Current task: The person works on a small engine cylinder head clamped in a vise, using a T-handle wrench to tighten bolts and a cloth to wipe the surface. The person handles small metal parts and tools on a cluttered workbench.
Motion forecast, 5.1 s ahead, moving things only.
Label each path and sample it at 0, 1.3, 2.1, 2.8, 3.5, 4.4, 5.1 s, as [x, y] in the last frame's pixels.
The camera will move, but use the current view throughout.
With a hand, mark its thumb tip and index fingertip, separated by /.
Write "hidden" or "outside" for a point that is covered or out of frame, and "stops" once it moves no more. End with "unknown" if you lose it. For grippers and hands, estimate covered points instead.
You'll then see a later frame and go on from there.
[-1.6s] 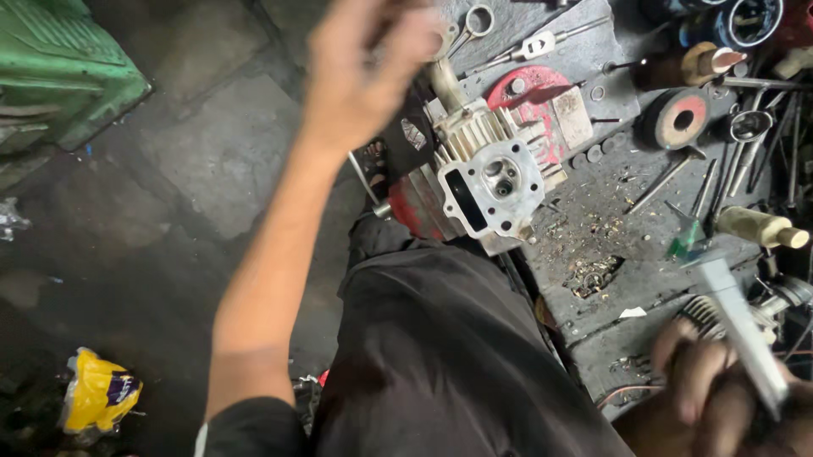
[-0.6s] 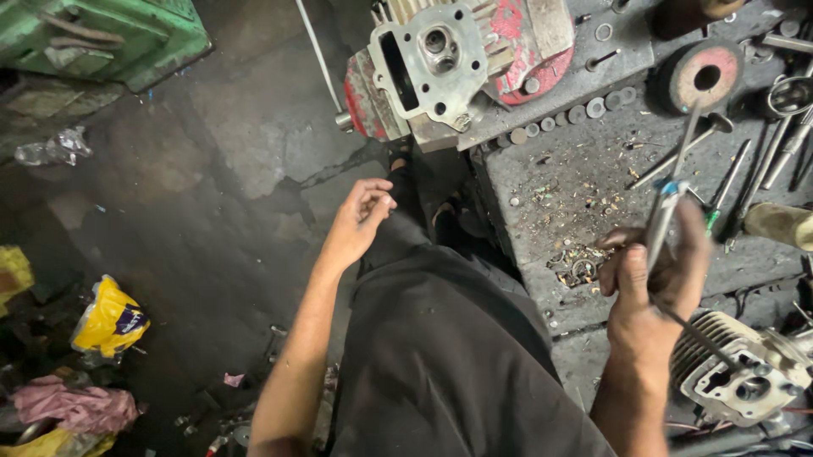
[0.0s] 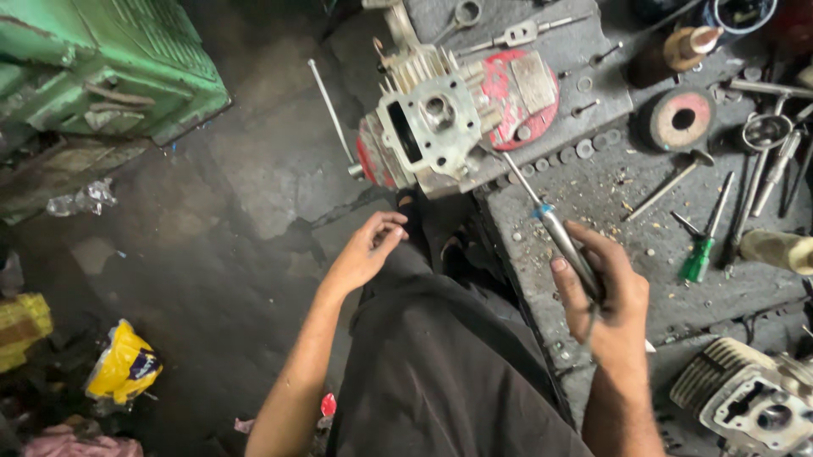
metal T-handle wrench with blue tip: [568, 249] [456, 112] [454, 110] [461, 130] [449, 108] [485, 154] [412, 91]
left hand: [399, 234]/[402, 222] [408, 200]/[393, 146] outside [393, 186]/[382, 116] [600, 8]/[602, 52] [402, 163]/[411, 74] [597, 29]/[605, 39]
right hand: [555, 260]/[571, 230] [474, 132]/[450, 106] [496, 88]/[503, 88] [488, 146]/[478, 131] [484, 103]/[472, 100] [462, 198]/[482, 181] [469, 121]/[441, 105]

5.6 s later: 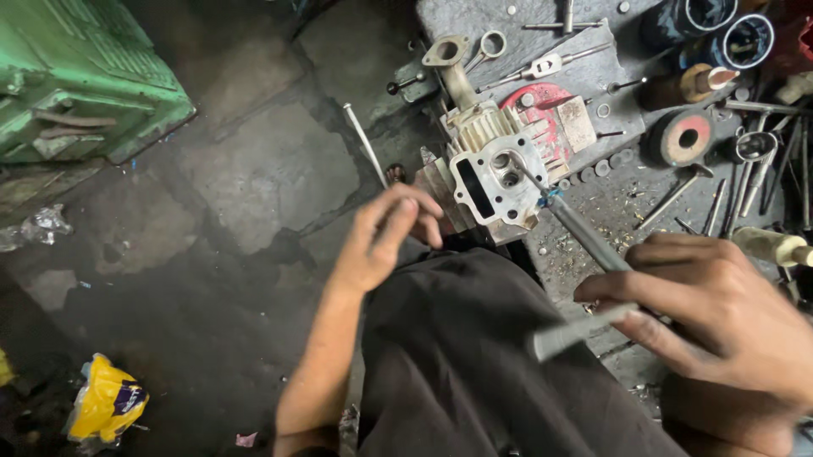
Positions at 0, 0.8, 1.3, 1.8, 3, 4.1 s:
metal T-handle wrench with blue tip: [592, 244] [809, 319] [619, 277] [538, 194] [547, 201] [539, 199]
left hand: [417, 198]/[437, 207] [606, 334]/[606, 332] [541, 307]/[545, 307] [474, 303]/[478, 234] [680, 158]/[641, 135] [506, 291]/[482, 210]
right hand: [613, 319]/[591, 292] [803, 345]/[794, 292] [618, 280]/[616, 239] [578, 215]/[535, 170] [613, 219]/[557, 191] [580, 241]/[547, 208]

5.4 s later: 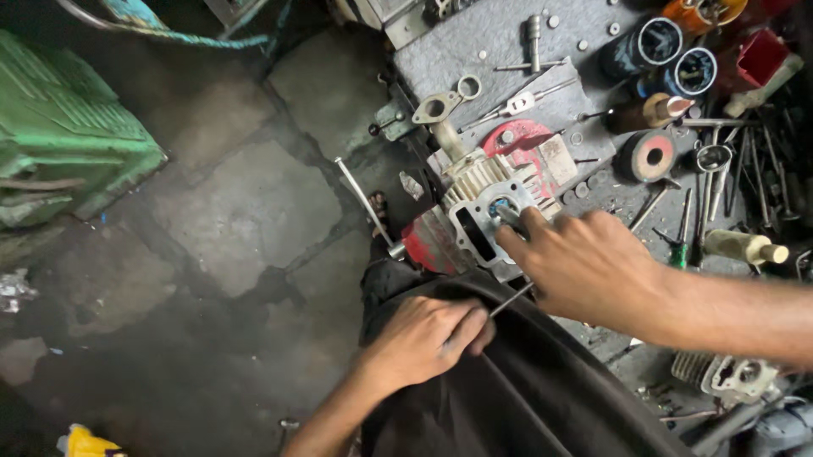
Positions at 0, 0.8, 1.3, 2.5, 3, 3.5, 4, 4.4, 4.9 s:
metal T-handle wrench with blue tip: [521, 235] [548, 260] [760, 367] [618, 281] stops
left hand: [484, 321]/[476, 324] [635, 283]/[616, 263] [442, 128]/[438, 112] [658, 420]/[684, 415] outside outside outside [351, 436]/[352, 424] [362, 416]/[354, 390]
right hand: [557, 285]/[519, 230] [575, 243]/[548, 235] [707, 378]/[726, 381] [694, 364]/[696, 348] [617, 410]/[617, 394] outside [526, 365]/[541, 356] [591, 344]/[607, 338] [597, 349]/[613, 341]

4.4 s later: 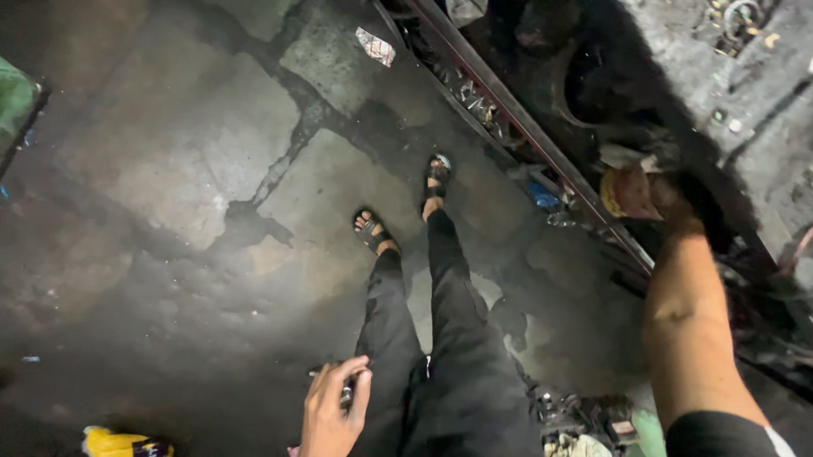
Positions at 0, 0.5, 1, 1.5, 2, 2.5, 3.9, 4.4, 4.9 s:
left hand: [365, 372]/[360, 357] [375, 346]/[357, 320] [365, 377]/[353, 356] [407, 371]/[391, 351] outside/[372, 445] outside outside outside outside
right hand: [640, 193]/[658, 179] [647, 197]/[666, 182] [590, 92]/[611, 75] [542, 139]/[560, 105] [448, 336]/[437, 331] [558, 206]/[531, 210] outside outside outside

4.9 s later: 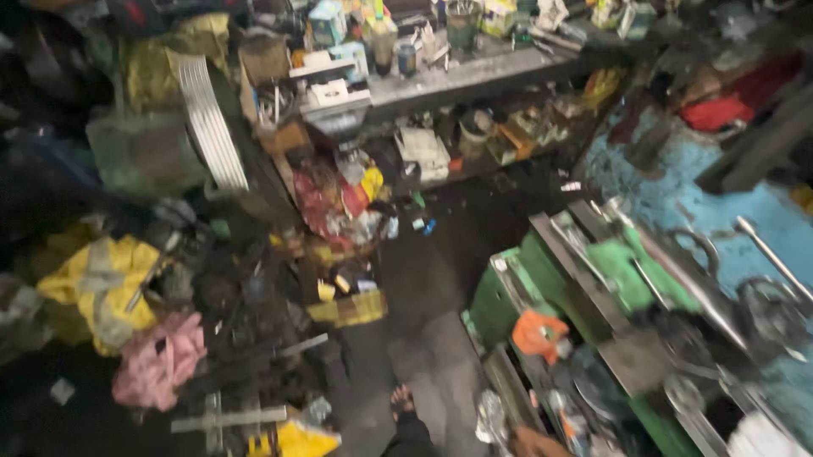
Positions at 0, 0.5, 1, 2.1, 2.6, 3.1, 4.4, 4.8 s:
grey-white cloth rag: [553, 15] [553, 15] [553, 15] [625, 102] [494, 448] outside outside outside
left hand: [389, 406]/[383, 396] [405, 331]/[398, 328] [430, 330]/[425, 326] [532, 167]/[541, 148] outside outside outside outside
right hand: [483, 388]/[484, 382] [521, 349]/[521, 339] [488, 347]/[484, 344] [471, 372]/[474, 372] [420, 435]/outside outside outside outside

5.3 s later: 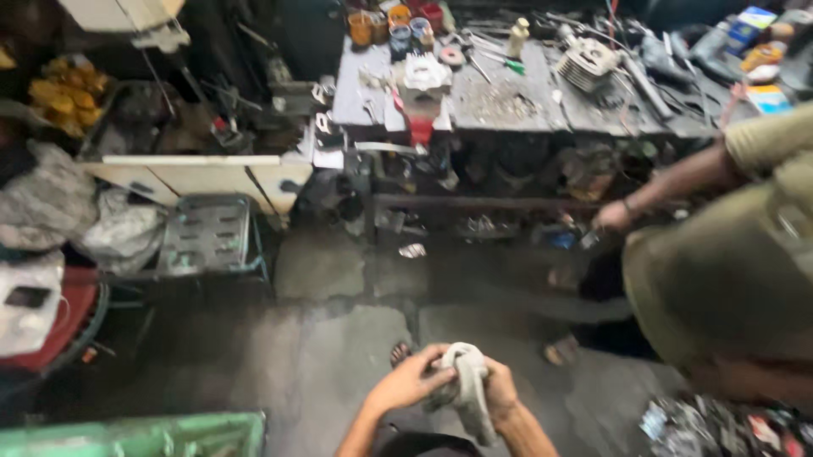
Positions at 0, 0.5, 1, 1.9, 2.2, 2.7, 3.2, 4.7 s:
grey-white cloth rag: [466, 383] [425, 211] [462, 48] [423, 71] [445, 43] [446, 31] [452, 90] [478, 66]
left hand: [455, 375]/[456, 354] [422, 186]/[416, 191] [457, 127]/[470, 136] [428, 76]/[437, 85] [415, 79]/[427, 85] [404, 101]/[414, 109] [417, 101]/[425, 106] [382, 83]/[392, 90]
right hand: [475, 357]/[446, 361] [432, 214]/[430, 204] [447, 49]/[437, 28] [451, 76]/[434, 67] [436, 40]/[413, 38] [430, 41]/[427, 59] [444, 71]/[442, 76] [442, 36]/[446, 34]

